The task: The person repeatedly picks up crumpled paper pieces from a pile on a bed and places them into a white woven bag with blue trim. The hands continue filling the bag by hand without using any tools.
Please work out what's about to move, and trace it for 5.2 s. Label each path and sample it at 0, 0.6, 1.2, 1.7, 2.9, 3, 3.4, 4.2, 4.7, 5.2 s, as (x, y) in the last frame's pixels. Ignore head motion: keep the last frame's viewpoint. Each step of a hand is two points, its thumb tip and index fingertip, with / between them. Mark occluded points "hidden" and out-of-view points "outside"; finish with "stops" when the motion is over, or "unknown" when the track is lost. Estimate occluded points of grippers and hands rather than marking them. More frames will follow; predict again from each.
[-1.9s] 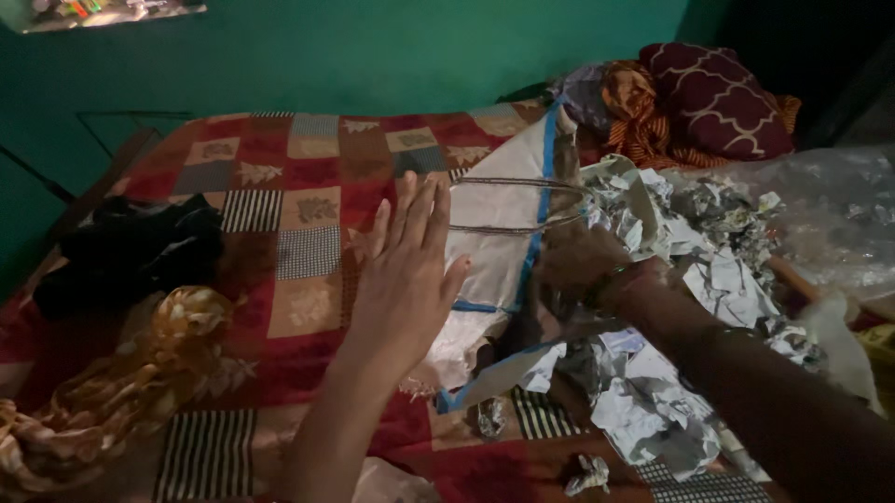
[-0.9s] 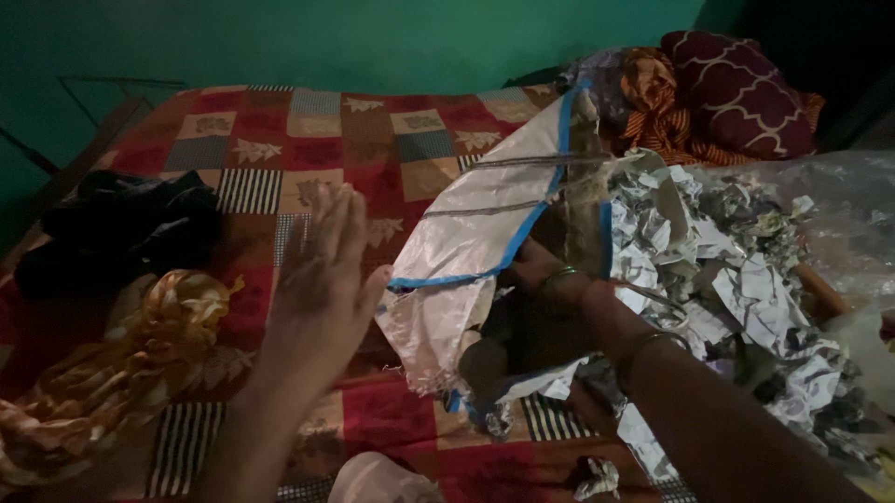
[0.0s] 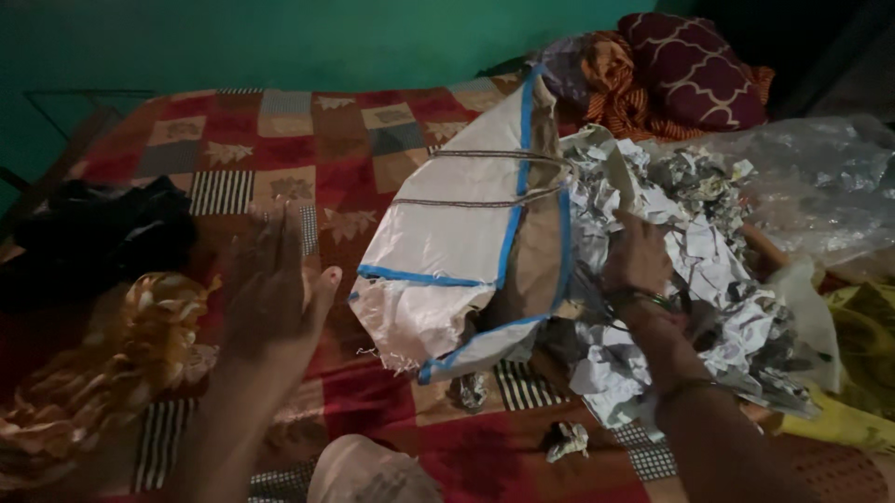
white woven bag with blue trim: (473, 238) (473, 238) (473, 238) (473, 238) (473, 238) (473, 238) (463, 239) (465, 224) (455, 218) (462, 227)
left hand: (334, 269)/(285, 205) (395, 278)/(360, 205) (402, 263)/(363, 193) (391, 266)/(347, 193) (337, 290)/(288, 224) (335, 291)/(286, 226) (322, 298)/(274, 236) (298, 296)/(252, 241) (291, 297)/(244, 243) (323, 296)/(277, 232)
right hand: (617, 247)/(618, 220) (606, 314)/(614, 283) (599, 313)/(608, 280) (616, 320)/(607, 301) (516, 292)/(513, 283) (514, 294)/(515, 285) (486, 300)/(480, 282) (448, 296)/(439, 264) (413, 270)/(392, 217) (456, 240)/(456, 212)

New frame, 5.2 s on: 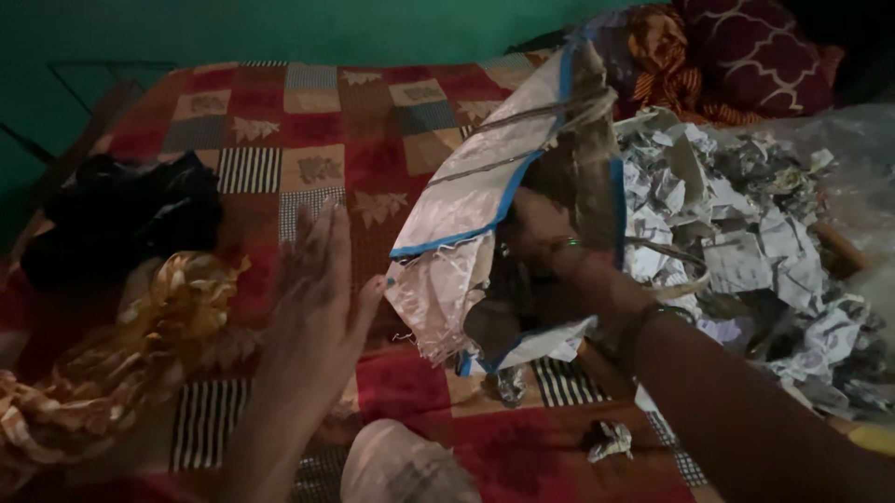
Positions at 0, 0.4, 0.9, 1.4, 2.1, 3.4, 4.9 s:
white woven bag with blue trim: (506, 210) (518, 206) (518, 211) (508, 211) (515, 230) stops
small grey crumpled paper ball: (509, 384) (509, 384) (509, 384) (509, 384) (509, 384) (532, 361) hidden
left hand: (380, 280)/(333, 209) (445, 297)/(408, 215) (488, 322)/(455, 230) (432, 335)/(399, 252) (361, 348)/(314, 265) (368, 360)/(339, 273) (508, 303)/(460, 187)
right hand: (501, 224)/(501, 193) (533, 274)/(535, 235) (538, 269)/(530, 246) (543, 268)/(536, 256) (579, 288)/(574, 255) (519, 411)/(513, 381) (584, 306)/(597, 299)

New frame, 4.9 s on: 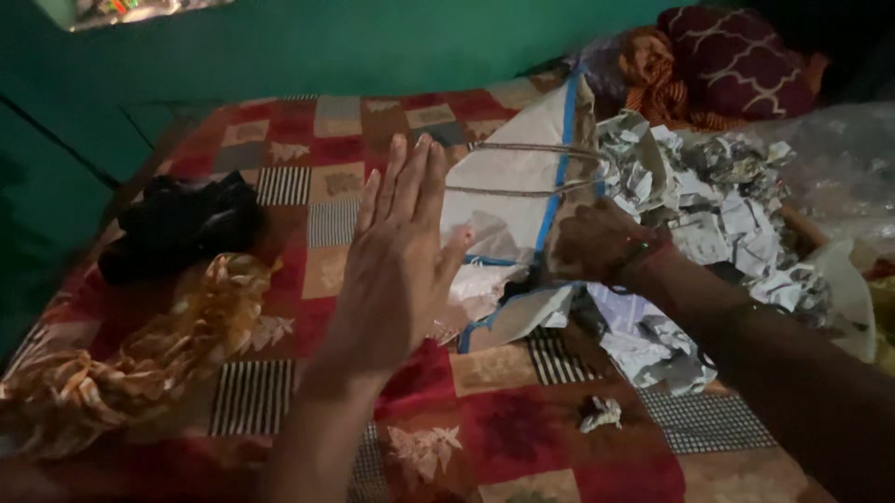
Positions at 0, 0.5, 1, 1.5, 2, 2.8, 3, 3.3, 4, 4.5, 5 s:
white woven bag with blue trim: (515, 217) (515, 215) (515, 210) (495, 229) (495, 229) (495, 229) (495, 229) (495, 229) (495, 229) (512, 219) (511, 216)
small black and white crumpled paper: (600, 414) (600, 414) (600, 414) (600, 414) (585, 409) (581, 392) (563, 377) (552, 301) hidden hidden hidden
left hand: (470, 234)/(431, 148) (480, 231)/(434, 149) (476, 238)/(436, 153) (508, 277)/(476, 198) (494, 362)/(477, 287) (483, 356)/(476, 285) (499, 328)/(493, 252) (526, 240)/(518, 159) (552, 159)/(541, 80) (555, 149)/(530, 83) (531, 160)/(500, 103)
right hand: (561, 277)/(574, 272) (516, 315)/(517, 301) (521, 270)/(504, 226) (548, 318)/(535, 299) (572, 410)/(567, 377) (583, 405)/(584, 397) (559, 388)/(564, 375) (553, 323)/(553, 298) (563, 268)/(551, 269) (519, 281)/(510, 243) (558, 278)/(543, 242)

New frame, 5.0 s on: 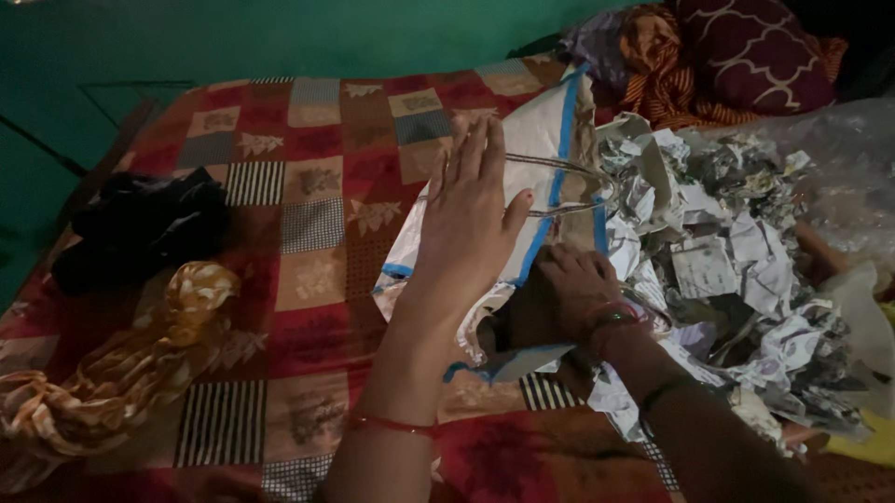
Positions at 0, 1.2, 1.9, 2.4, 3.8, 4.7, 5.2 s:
left hand: (528, 192)/(492, 123) (576, 250)/(540, 158) (695, 238)/(664, 139) (710, 220)/(696, 138) (633, 213)/(629, 147) (671, 225)/(673, 149) (700, 215)/(709, 132)
right hand: (558, 302)/(541, 261) (685, 373)/(692, 302) (697, 302)/(729, 233) (682, 304)/(683, 235) (685, 280)/(678, 240) (658, 269)/(658, 238) (685, 293)/(674, 251)

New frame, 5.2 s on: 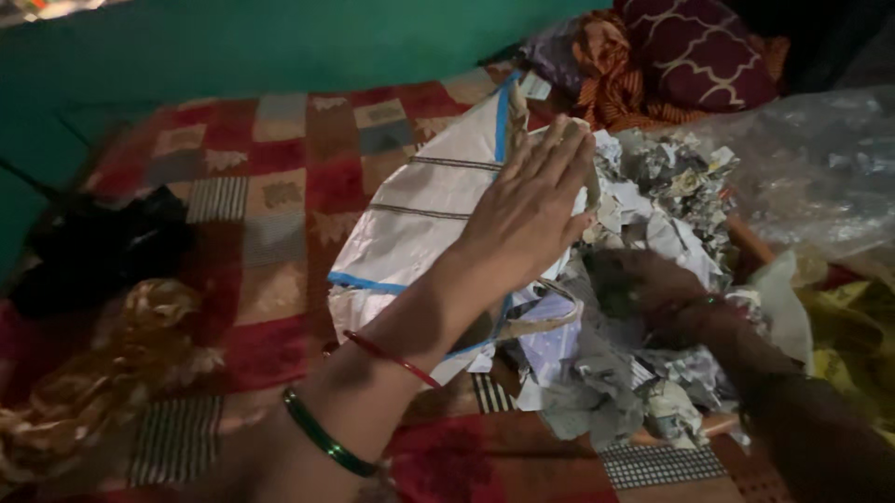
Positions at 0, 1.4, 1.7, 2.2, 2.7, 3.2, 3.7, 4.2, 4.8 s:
white woven bag with blue trim: (431, 235) (436, 256) (429, 245) (424, 245) (424, 245) (424, 245) (424, 245) (454, 261) (445, 234)
white crumpled paper piece: hidden hidden hidden hidden hidden (596, 240) (536, 217) (467, 251) (419, 274)
left hand: (590, 215)/(588, 134) (476, 192)/(463, 121) (487, 174)/(469, 103) (551, 189)/(534, 108) (581, 212)/(559, 126) (567, 223)/(536, 134) (535, 213)/(511, 118) (459, 202)/(437, 113) (388, 197)/(366, 126)
right hand: (620, 292)/(610, 251) (461, 192)/(479, 173) (472, 180)/(487, 160) (551, 181)/(548, 152) (542, 264)/(543, 220) (604, 239)/(607, 196) (537, 194)/(538, 189) (504, 290)/(503, 269) (427, 243)/(427, 219)

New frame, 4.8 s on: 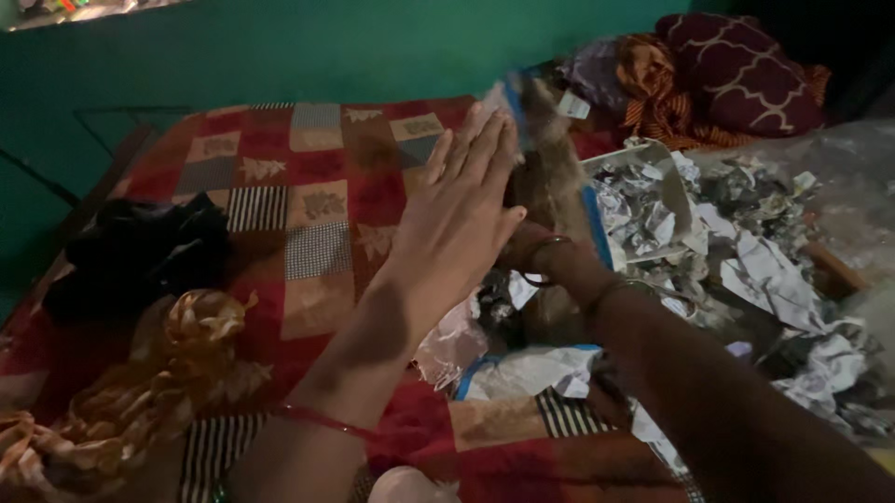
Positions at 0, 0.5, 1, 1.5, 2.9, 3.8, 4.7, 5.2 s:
white woven bag with blue trim: (517, 245) (524, 242) (519, 260) (521, 259) (500, 260) (547, 294) stops
white crumpled paper piece: (520, 286) (483, 281) hidden hidden hidden hidden hidden hidden
left hand: (520, 204)/(507, 127) (496, 197)/(480, 122) (553, 206)/(541, 128) (577, 194)/(568, 107) (507, 173)/(486, 92) (608, 180)/(577, 94) (644, 245)/(606, 162) (591, 257)/(550, 185)
right hand: (490, 253)/(486, 228) (456, 217)/(462, 175) (548, 218)/(570, 171) (551, 208)/(550, 189) (602, 246)/(593, 201) (657, 219)/(655, 176) (594, 358)/(549, 326) (624, 340)/(618, 315)

